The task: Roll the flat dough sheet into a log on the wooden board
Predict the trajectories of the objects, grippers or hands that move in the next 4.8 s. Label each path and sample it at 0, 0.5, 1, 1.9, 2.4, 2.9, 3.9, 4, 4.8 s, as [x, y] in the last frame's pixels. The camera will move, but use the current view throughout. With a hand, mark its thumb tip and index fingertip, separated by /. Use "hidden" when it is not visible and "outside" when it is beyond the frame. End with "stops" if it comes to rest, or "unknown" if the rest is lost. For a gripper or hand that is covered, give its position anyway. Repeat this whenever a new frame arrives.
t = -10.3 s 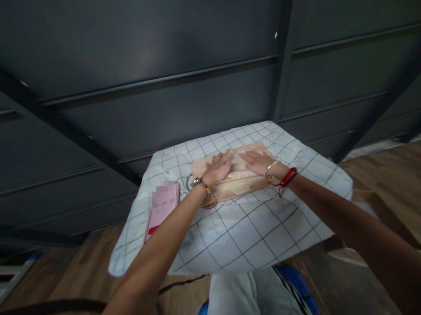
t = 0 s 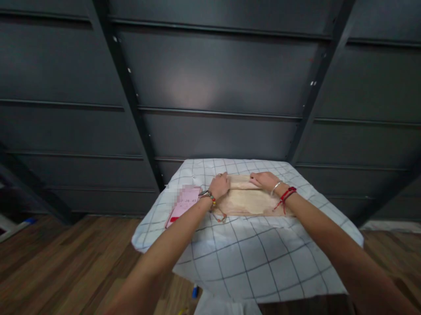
wooden rolling pin: [243, 186] [243, 185] [243, 189] [241, 193] [241, 193] [243, 188] [236, 190] [236, 190] [231, 190]
left hand: [226, 180]/[227, 175] [225, 177]/[226, 167] [226, 179]/[229, 169] [224, 182]/[229, 172] [224, 182]/[229, 171] [224, 181]/[226, 170] [235, 172]/[239, 164] [235, 172]/[240, 165] [227, 174]/[233, 168]
right hand: [250, 181]/[252, 181] [251, 180]/[247, 177] [252, 183]/[247, 178] [249, 187]/[245, 180] [249, 187]/[245, 181] [247, 193]/[252, 190] [233, 195]/[232, 182] [232, 196]/[230, 183] [231, 203]/[229, 185]

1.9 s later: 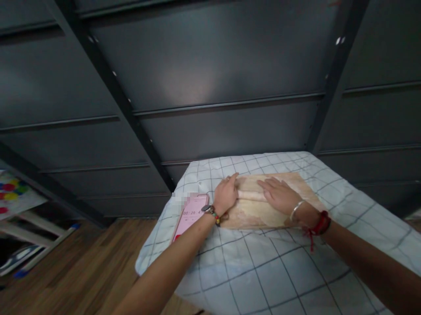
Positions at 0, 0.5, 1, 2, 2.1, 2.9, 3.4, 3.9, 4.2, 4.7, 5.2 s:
wooden rolling pin: [255, 196] [255, 195] [256, 189] [249, 191] [248, 192] [243, 192] [252, 198] [255, 194] [249, 193] [244, 194] [245, 194]
left hand: [233, 185]/[238, 171] [233, 185]/[238, 170] [233, 182]/[235, 169] [245, 170]/[250, 160] [246, 170]/[250, 161] [237, 174]/[243, 165] [239, 172]/[244, 160] [246, 169]/[249, 161] [244, 172]/[248, 162] [238, 174]/[242, 164] [237, 173]/[241, 166]
right hand: [264, 188]/[257, 179] [264, 188]/[258, 180] [261, 196]/[267, 191] [244, 200]/[242, 184] [244, 202]/[241, 185] [244, 209]/[240, 187] [249, 197]/[238, 179] [259, 200]/[252, 195] [252, 209]/[248, 198] [247, 215]/[243, 199] [252, 213]/[244, 202]

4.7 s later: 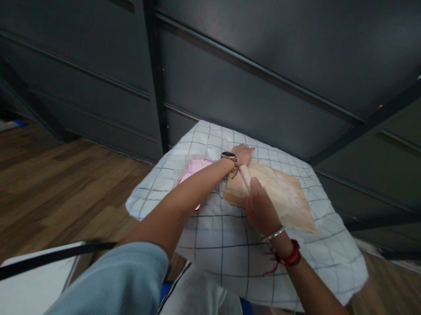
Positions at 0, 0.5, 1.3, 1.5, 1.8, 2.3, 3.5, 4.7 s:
left hand: [247, 158]/[254, 151] [247, 157]/[253, 152] [256, 160]/[260, 152] [257, 162]/[262, 153] [251, 158]/[259, 153] [244, 157]/[254, 156] [243, 159]/[251, 154] [241, 161]/[246, 157]
right hand: [247, 199]/[248, 184] [251, 199]/[245, 186] [258, 191]/[253, 178] [257, 193]/[254, 178] [252, 198]/[251, 182] [244, 202]/[244, 181] stops

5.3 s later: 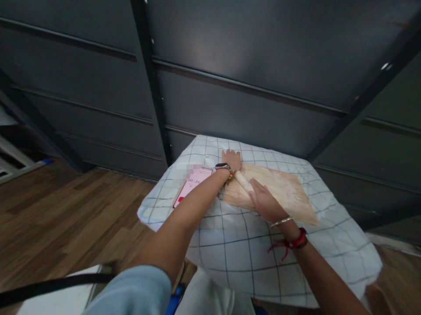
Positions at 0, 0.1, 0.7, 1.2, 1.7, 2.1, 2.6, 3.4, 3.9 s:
left hand: [238, 162]/[239, 156] [240, 161]/[241, 156] [235, 163]/[237, 156] [246, 160]/[247, 155] [244, 162]/[246, 155] [245, 164]/[249, 156] [243, 163]/[246, 154] [244, 171]/[249, 158] [245, 173]/[248, 160]
right hand: [249, 193]/[245, 184] [252, 191]/[247, 183] [269, 189]/[255, 177] [261, 177]/[260, 171] [258, 175]/[257, 168] [259, 175]/[254, 169] [260, 175]/[252, 168] [256, 183]/[254, 174] unknown

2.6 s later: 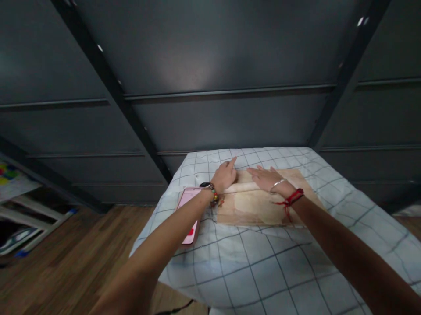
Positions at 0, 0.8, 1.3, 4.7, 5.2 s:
wooden rolling pin: [245, 186] [249, 194] [250, 191] [253, 197] [253, 195]
left hand: [235, 173]/[237, 161] [237, 182]/[240, 166] [239, 184]/[240, 168] [238, 185]/[237, 170] [239, 188]/[238, 172]
right hand: [255, 182]/[246, 175] [253, 191]/[249, 182] unknown

